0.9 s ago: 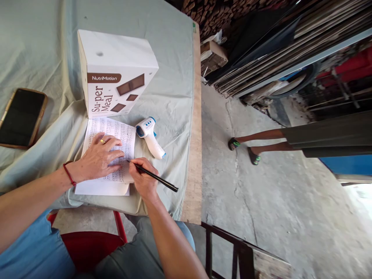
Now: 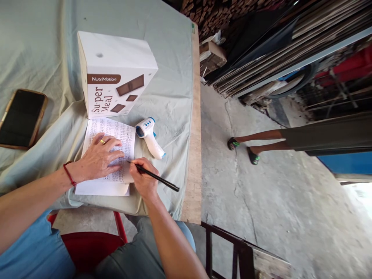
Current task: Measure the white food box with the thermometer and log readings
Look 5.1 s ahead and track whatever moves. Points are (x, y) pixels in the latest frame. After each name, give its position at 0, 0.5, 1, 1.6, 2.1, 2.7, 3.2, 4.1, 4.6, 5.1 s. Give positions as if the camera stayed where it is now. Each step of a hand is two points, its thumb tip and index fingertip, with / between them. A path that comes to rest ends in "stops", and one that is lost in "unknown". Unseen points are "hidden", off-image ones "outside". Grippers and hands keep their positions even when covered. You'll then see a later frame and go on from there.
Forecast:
white Super Meal food box: (116, 74) (116, 74) (116, 74) (116, 74) (116, 74) (116, 74) (119, 83) (123, 95) stops
white and blue infrared thermometer: (149, 136) (149, 136) (149, 136) (149, 136) (149, 136) (149, 136) (147, 134) (149, 121) stops
black pen: (153, 175) (157, 176) (155, 176) (155, 175) (160, 177) (150, 177) (142, 179) stops
left hand: (119, 162)/(120, 157) (120, 163)/(121, 157) (120, 164)/(120, 157) (120, 164)/(121, 157) (120, 164)/(121, 157) (101, 130)/(90, 123) unknown
right hand: (133, 164)/(131, 166) (134, 164)/(132, 165) (134, 164)/(132, 166) (134, 163)/(132, 166) (136, 164)/(133, 166) (144, 158)/(136, 153) (145, 148)/(143, 140) (149, 140)/(142, 126) (144, 138)/(142, 121) (146, 139)/(142, 123)

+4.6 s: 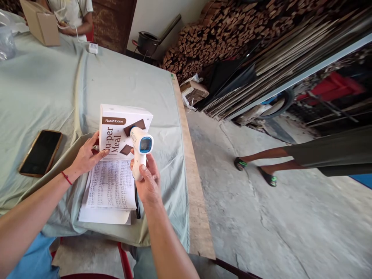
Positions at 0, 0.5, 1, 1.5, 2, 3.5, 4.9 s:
white Super Meal food box: (124, 131) (124, 131) (113, 123) stops
white and blue infrared thermometer: (141, 151) (141, 152) (155, 163) (149, 168) stops
black pen: (137, 200) (137, 200) (137, 200) (137, 197) (156, 205) (156, 203) (162, 205)
left hand: (110, 150)/(106, 133) (111, 152)/(105, 132) (103, 146)/(94, 126) (123, 183)/(124, 176) (124, 206)/(127, 190) stops
right hand: (141, 165)/(139, 150) (142, 165)/(139, 152) (152, 172)/(156, 163) (137, 186)/(138, 180) (147, 194)/(143, 188) (138, 193)/(137, 195) (139, 194)/(139, 195)

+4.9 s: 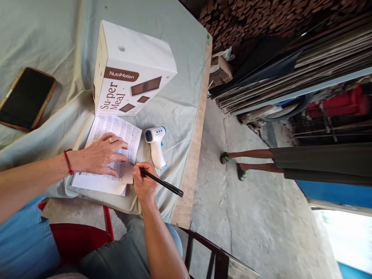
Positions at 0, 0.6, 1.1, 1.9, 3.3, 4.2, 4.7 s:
white Super Meal food box: (131, 69) (131, 69) (123, 72) (141, 94) (112, 53) (126, 58) (126, 58)
white and blue infrared thermometer: (156, 144) (156, 144) (156, 144) (165, 132) (152, 135) (160, 144) (160, 144)
black pen: (158, 181) (139, 177) (137, 173) (137, 173) (137, 173) (137, 173) (143, 162)
left hand: (117, 175)/(124, 161) (116, 172)/(115, 164) (102, 104)/(87, 69) (120, 113)/(113, 94) (103, 91)/(80, 50) (107, 126)/(112, 116) (98, 114)/(109, 111)
right hand: (136, 167)/(136, 168) (142, 164)/(136, 155) (145, 146)/(155, 136) (171, 148)/(152, 131) (147, 147)/(153, 135) (139, 161)/(140, 151) (145, 158)/(149, 145)

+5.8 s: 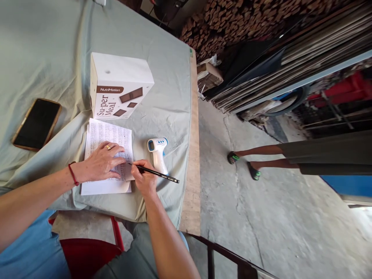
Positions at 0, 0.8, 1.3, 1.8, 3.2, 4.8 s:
white Super Meal food box: (119, 85) (119, 85) (119, 85) (119, 85) (119, 85) (112, 58)
black pen: (154, 172) (153, 172) (152, 171) (153, 172) (133, 174) (139, 176)
left hand: (118, 176)/(123, 163) (118, 176)/(124, 163) (118, 176)/(124, 164) (118, 176)/(124, 164) (115, 196)/(123, 165) (108, 110)/(95, 93)
right hand: (134, 166)/(132, 165) (133, 165)/(131, 165) (133, 166)/(132, 166) (134, 165)/(133, 166) (144, 162)/(132, 154) (154, 162)/(146, 148)

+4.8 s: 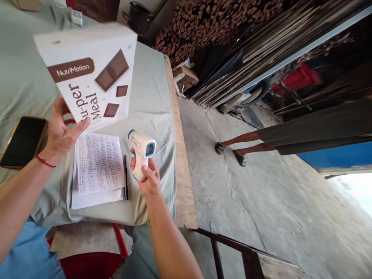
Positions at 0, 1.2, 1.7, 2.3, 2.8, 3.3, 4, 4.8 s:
white Super Meal food box: (92, 78) hidden hidden (101, 98) (98, 98) (99, 102) stops
white and blue infrared thermometer: (141, 152) (125, 145) (129, 145) (136, 152) (143, 150) (146, 156) stops
black pen: (126, 177) (126, 177) (126, 177) (126, 177) (126, 177) (126, 177) (153, 181) (144, 182)
right hand: (143, 165)/(135, 153) (119, 152)/(121, 144) (122, 160)/(122, 145) (142, 166)/(131, 151) (137, 159)/(145, 150) (127, 167)/(131, 162) (144, 169)/(136, 168) (123, 174)/(122, 174)

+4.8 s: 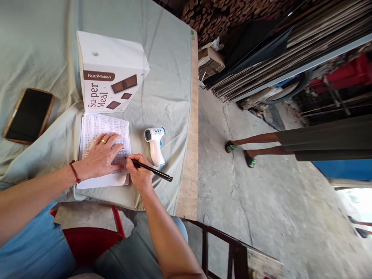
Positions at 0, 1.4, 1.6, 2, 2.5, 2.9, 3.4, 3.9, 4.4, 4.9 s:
white Super Meal food box: (111, 73) (111, 73) (111, 73) (111, 73) (111, 73) (111, 73) (107, 78) (109, 83) (122, 100) (123, 101)
white and blue infrared thermometer: (155, 143) (155, 143) (155, 143) (155, 143) (155, 143) (155, 143) (150, 138) (149, 138) (137, 138) (137, 139)
black pen: (149, 169) (148, 169) (152, 170) (149, 169) (150, 169) (134, 168) (135, 163) (135, 163) (135, 163) hidden
left hand: (119, 162)/(123, 150) (119, 164)/(122, 151) (119, 164)/(122, 151) (119, 164)/(123, 152) (119, 164)/(123, 152) (121, 160)/(120, 152) (92, 107)/(80, 78) (99, 104)/(99, 102) (111, 119)/(105, 107) (111, 123)/(104, 106)
right hand: (128, 159)/(127, 160) (130, 160)/(128, 162) (132, 159)/(130, 160) (131, 159)/(129, 160) (131, 159)/(130, 160) (139, 155)/(128, 147) (145, 147)/(151, 138) (147, 151)/(144, 137) (136, 151)/(138, 136) (136, 151)/(135, 139)

